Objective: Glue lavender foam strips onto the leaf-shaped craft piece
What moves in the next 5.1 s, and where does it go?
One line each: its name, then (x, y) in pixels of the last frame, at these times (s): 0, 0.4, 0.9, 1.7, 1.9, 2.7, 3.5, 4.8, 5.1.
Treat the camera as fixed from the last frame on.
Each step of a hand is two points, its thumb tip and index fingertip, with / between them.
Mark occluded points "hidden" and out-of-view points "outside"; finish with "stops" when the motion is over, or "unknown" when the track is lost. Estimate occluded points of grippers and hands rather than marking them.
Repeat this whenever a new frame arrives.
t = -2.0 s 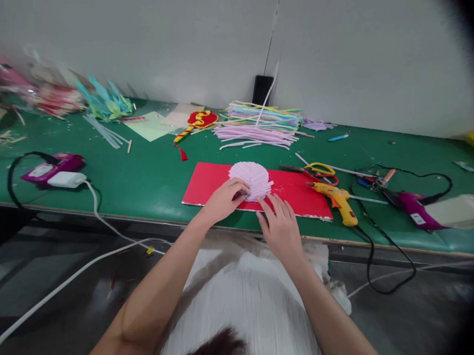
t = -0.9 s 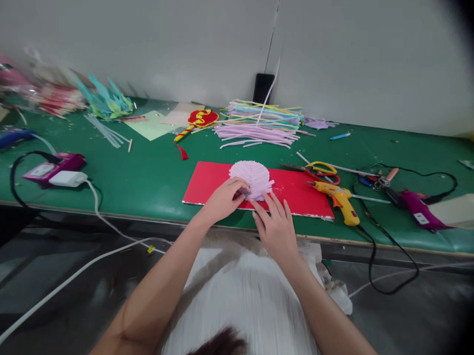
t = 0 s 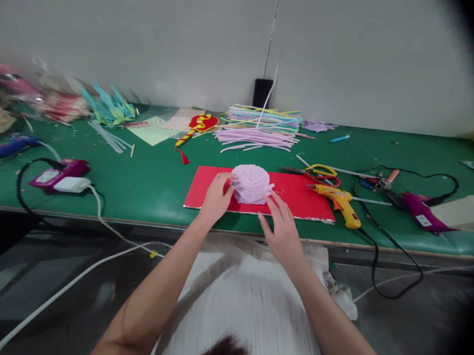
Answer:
lavender leaf-shaped craft piece: (251, 183) (253, 183) (253, 178) (244, 184) (243, 190) (241, 194) (243, 195) (252, 204) (250, 212)
left hand: (231, 185)/(236, 179) (235, 177)/(234, 168) (239, 179)/(230, 168) (228, 187)/(225, 183) (221, 184)/(215, 173) (249, 186)/(254, 179) (246, 173)/(242, 176) (257, 187)/(259, 174) (253, 191)/(255, 178)
right hand: (262, 215)/(264, 196) (267, 209)/(271, 191) (273, 189)/(281, 177) (269, 184)/(278, 166) (266, 187)/(274, 168) (265, 186)/(268, 171) (264, 185)/(271, 163) (267, 191)/(269, 174) (262, 197)/(263, 178)

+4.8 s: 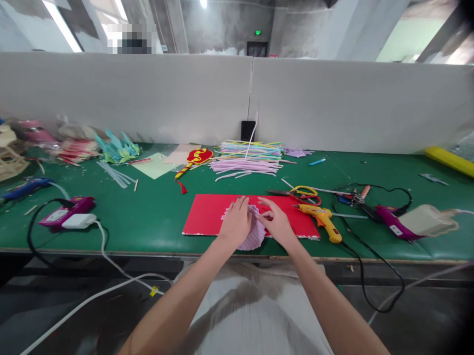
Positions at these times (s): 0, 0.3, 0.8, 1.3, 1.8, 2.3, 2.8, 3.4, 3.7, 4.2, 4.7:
lavender leaf-shaped craft piece: (246, 227) (244, 235) stops
yellow hot glue gun: (321, 217) (321, 217) (321, 217) (321, 216) (325, 202) (278, 207) stops
left hand: (248, 212)/(250, 200) (245, 216)/(247, 203) (248, 220)/(245, 206) (246, 220)/(244, 204) (249, 221)/(244, 207) (245, 212)/(245, 214) (248, 223)/(244, 216) (248, 209)/(244, 210) (245, 208)/(242, 210) stops
right hand: (257, 215)/(258, 199) (254, 220)/(253, 203) (317, 207)/(318, 209) (324, 218)/(329, 223) (329, 210)/(334, 210) (273, 219)/(285, 209) (276, 218)/(285, 208) (277, 219)/(285, 207) (278, 217)/(282, 206) stops

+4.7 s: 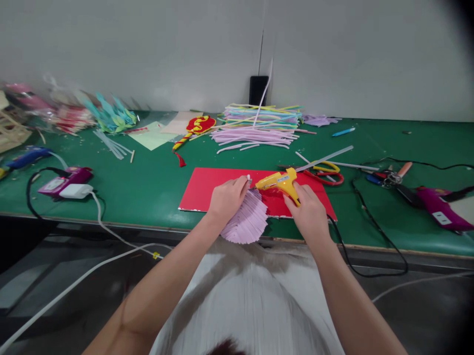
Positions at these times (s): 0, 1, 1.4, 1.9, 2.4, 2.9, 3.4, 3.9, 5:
yellow hot glue gun: (284, 182) (286, 184) (289, 187) (294, 190) (296, 192) (298, 194) (338, 190) (343, 197) (343, 197)
left hand: (247, 184)/(244, 184) (246, 184)/(245, 181) (246, 184)/(245, 180) (247, 184)/(245, 180) (247, 184)/(245, 179) (247, 184)/(246, 180) (249, 185)/(248, 183) (252, 187)/(250, 184) (240, 192)/(247, 189)
right hand: (287, 195)/(290, 182) (289, 197)/(293, 185) (293, 201)/(296, 188) (296, 206)/(301, 191) (300, 207)/(303, 193) (302, 210)/(306, 195) (329, 200)/(344, 194) (267, 185)/(263, 178) (269, 199)/(265, 199)

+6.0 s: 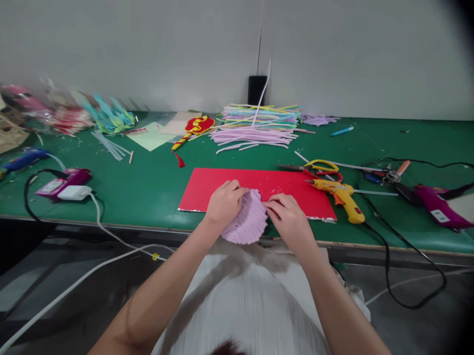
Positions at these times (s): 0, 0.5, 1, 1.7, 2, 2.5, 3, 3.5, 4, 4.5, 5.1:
lavender leaf-shaped craft piece: (244, 217) (244, 217) (242, 215) (244, 206) (243, 209) (243, 213) (243, 211) (241, 201) (242, 204) (245, 209) (244, 211)
left hand: (240, 192)/(248, 191) (240, 192)/(248, 191) (229, 186)/(239, 173) (239, 181)/(237, 180) (240, 183)/(237, 181) (241, 187)/(239, 184) (241, 186)/(239, 183) (231, 178)/(230, 176) (230, 173)/(233, 177) (241, 186)/(239, 180) (242, 187)/(241, 182)
right hand: (268, 208)/(261, 207) (260, 181)/(259, 190) (252, 183)/(256, 190) (256, 183)/(255, 188) (254, 188)/(255, 191) (255, 186)/(252, 188) (266, 174)/(262, 180) (262, 177)/(261, 178) (257, 188)/(258, 189) (257, 184)/(253, 184) (256, 184)/(254, 188)

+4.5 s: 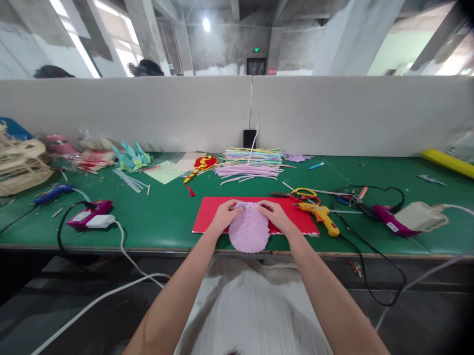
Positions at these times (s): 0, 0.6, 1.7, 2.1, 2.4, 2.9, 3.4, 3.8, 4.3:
lavender leaf-shaped craft piece: (249, 228) (248, 230) (246, 222) (247, 219) (258, 217) (256, 226) (255, 226) (254, 226) (255, 229)
left hand: (245, 209)/(243, 205) (246, 210)/(244, 207) (238, 204)/(237, 201) (237, 202)/(235, 198) (244, 208)/(244, 200) (248, 212)/(246, 208) (247, 208)/(244, 210) stops
right hand: (257, 207)/(254, 208) (257, 207)/(255, 211) (258, 204)/(257, 209) (256, 209)/(256, 209) (263, 201)/(262, 202) (256, 208)/(257, 207) (256, 209)/(257, 208) (256, 209)/(257, 209) (255, 210)/(254, 212)

